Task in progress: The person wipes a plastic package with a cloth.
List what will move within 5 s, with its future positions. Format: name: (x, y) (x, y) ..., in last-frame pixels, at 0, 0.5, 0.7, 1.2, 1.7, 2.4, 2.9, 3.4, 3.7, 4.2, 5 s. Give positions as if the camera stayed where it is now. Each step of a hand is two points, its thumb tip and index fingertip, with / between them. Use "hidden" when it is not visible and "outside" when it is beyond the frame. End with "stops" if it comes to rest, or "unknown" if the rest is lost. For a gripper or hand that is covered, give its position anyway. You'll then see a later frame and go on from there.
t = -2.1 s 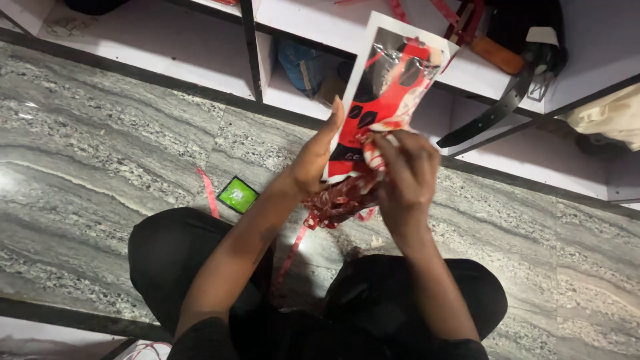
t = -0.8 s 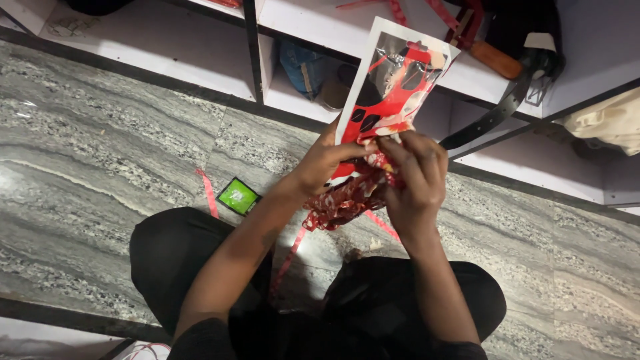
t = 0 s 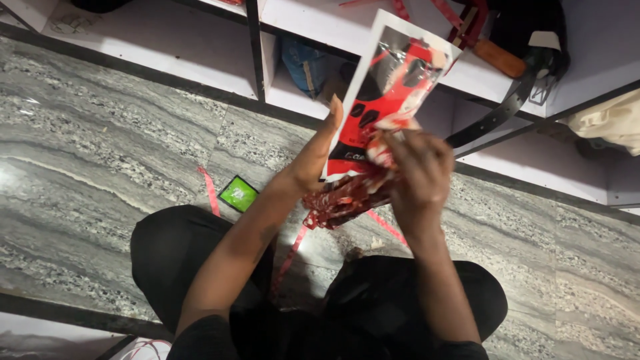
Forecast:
red and white plastic package: (385, 102) (389, 102) (395, 114) (397, 123) (404, 145) (401, 139) (381, 101) (363, 83) (382, 93) (368, 118) (390, 95)
red and white patterned cloth: (360, 184) (356, 187) (379, 186) (391, 186) (395, 185) (389, 187) (362, 187) (346, 189) (360, 194) (371, 174) (349, 189)
left hand: (336, 124)/(377, 113) (325, 105)/(374, 104) (338, 116)/(383, 119) (336, 122)/(384, 131) (360, 144)/(390, 153) (349, 126)/(384, 133) (318, 102)/(376, 110) (318, 94)/(355, 86) (330, 102)/(351, 92) (360, 120)/(347, 90) (334, 117)/(371, 123)
right hand: (401, 162)/(388, 134) (394, 165)/(379, 144) (427, 163)/(419, 129) (444, 158)/(432, 132) (416, 153)/(406, 139) (430, 149)/(427, 127) (402, 162)/(392, 140) (358, 181)/(354, 160) (406, 159)/(401, 131) (376, 169)/(379, 137) (363, 170)/(355, 151)

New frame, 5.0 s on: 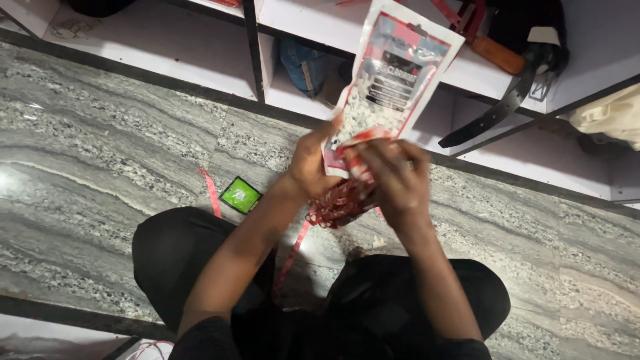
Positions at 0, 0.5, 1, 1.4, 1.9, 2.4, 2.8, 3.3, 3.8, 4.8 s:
red and white plastic package: (388, 94) (384, 93) (400, 115) (403, 119) (400, 114) (391, 96) (392, 96) (372, 84) (404, 112) (411, 122)
red and white patterned cloth: (348, 188) (344, 189) (364, 183) (363, 186) (343, 194) (334, 196) (334, 199) (359, 192) (367, 192) (358, 194)
left hand: (332, 117)/(370, 122) (333, 109)/(364, 97) (356, 133)/(377, 103) (347, 124)/(386, 106) (336, 114)/(381, 101) (285, 93)/(370, 88) (286, 97)/(366, 95) (320, 111)/(358, 101) (349, 128)/(384, 108) (345, 121)/(394, 108)
right hand: (363, 169)/(354, 151) (359, 183)/(353, 156) (366, 170)/(382, 147) (380, 159)/(389, 139) (355, 183)/(342, 167) (333, 203)/(314, 183) (343, 200)/(324, 180) (384, 190)/(370, 164) (391, 168)/(384, 153) (387, 160)/(379, 146)

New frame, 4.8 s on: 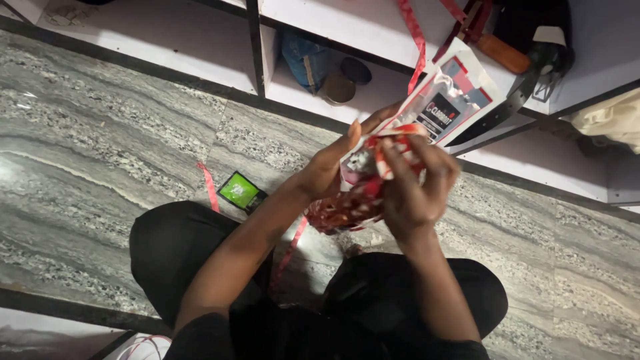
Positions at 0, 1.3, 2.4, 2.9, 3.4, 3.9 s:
red and white plastic package: (418, 122) (408, 127) (382, 133) (382, 133) (377, 127) (380, 132)
red and white patterned cloth: (362, 194) (382, 187) (382, 181) (379, 184) (370, 183) (369, 184)
left hand: (350, 120)/(400, 107) (369, 140)/(389, 111) (351, 124)/(371, 112) (349, 119)/(378, 115) (341, 117)/(370, 109) (350, 121)/(379, 112)
right hand: (392, 160)/(384, 146) (435, 142)/(421, 132) (397, 150)/(389, 135) (392, 153)/(385, 135) (382, 160)/(375, 141) (397, 151)/(386, 134)

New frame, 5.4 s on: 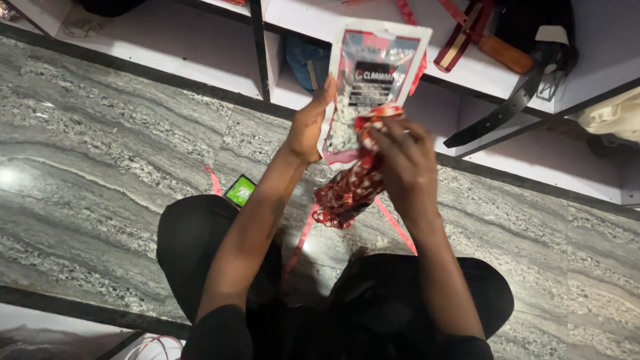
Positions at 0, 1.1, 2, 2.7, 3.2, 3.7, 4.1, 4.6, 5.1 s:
red and white plastic package: (371, 92) (380, 123) (372, 116) (359, 98) (344, 86) (328, 77) (324, 75) (373, 112) (378, 117)
red and white patterned cloth: (358, 176) (368, 182) (364, 184) (332, 188) (334, 186) (338, 182) (337, 187) (373, 183) (370, 181)
left hand: (328, 81)/(369, 76) (334, 101)/(385, 104) (338, 102)/(378, 102) (325, 94)/(344, 77) (306, 80)/(336, 73) (287, 73)/(314, 53) (284, 69)/(313, 55) (341, 102)/(371, 96) (349, 108)/(375, 99)
right hand: (378, 154)/(370, 130) (393, 126)/(381, 103) (393, 130)/(381, 107) (336, 190)/(319, 158) (338, 179)/(324, 154) (352, 175)/(333, 150) (356, 182)/(341, 158) (399, 141)/(388, 124) (393, 141)/(389, 115)

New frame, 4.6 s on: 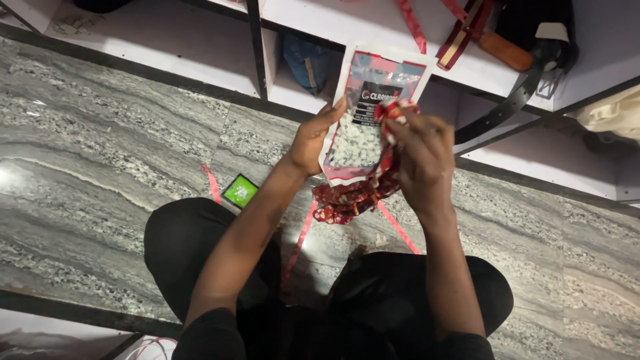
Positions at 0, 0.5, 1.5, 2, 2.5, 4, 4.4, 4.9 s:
red and white plastic package: (372, 112) (378, 117) (369, 113) (378, 121) (366, 108) (373, 119) (380, 131) (380, 133)
red and white patterned cloth: (372, 184) (369, 182) (360, 185) (363, 183) (359, 182) (365, 182) stops
left hand: (339, 102)/(370, 95) (348, 108)/(374, 99) (341, 99)/(373, 88) (350, 107)/(375, 93) (331, 91)/(366, 85) (340, 99)/(376, 91) (353, 108)/(391, 108) (368, 126)/(384, 100)
right hand: (399, 141)/(388, 124) (393, 142)/(388, 115) (383, 141)/(377, 124) (402, 137)/(395, 121) (390, 150)/(382, 134) (402, 139)/(392, 126) (411, 133)/(398, 118) (394, 124)/(390, 111)

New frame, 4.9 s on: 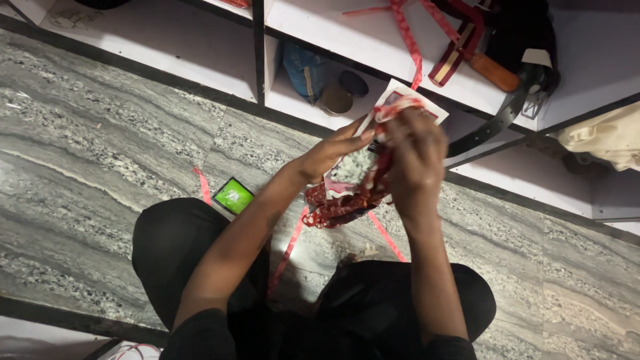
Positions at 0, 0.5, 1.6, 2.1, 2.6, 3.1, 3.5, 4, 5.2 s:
red and white plastic package: (378, 142) (364, 110) (362, 114) (371, 106) (384, 95) (374, 83) (366, 79) (357, 79) (384, 103)
red and white patterned cloth: (364, 188) (352, 186) (339, 197) (345, 187) (339, 188) (326, 195) (331, 195) (341, 193) (344, 187)
left hand: (367, 135)/(382, 111) (332, 98)/(364, 87) (357, 105)/(306, 70) (362, 115)/(372, 97) (327, 94)/(378, 112) (297, 88)/(363, 96) (323, 97)/(359, 91) (305, 83)/(350, 72) (326, 100)/(380, 121)
right hand: (393, 133)/(389, 121) (375, 147)/(373, 132) (375, 153)/(378, 124) (393, 157)/(374, 132) (361, 161)/(355, 149) (341, 191)/(326, 162) (360, 177)/(342, 154) (374, 176)/(357, 154) (388, 164)/(374, 139)

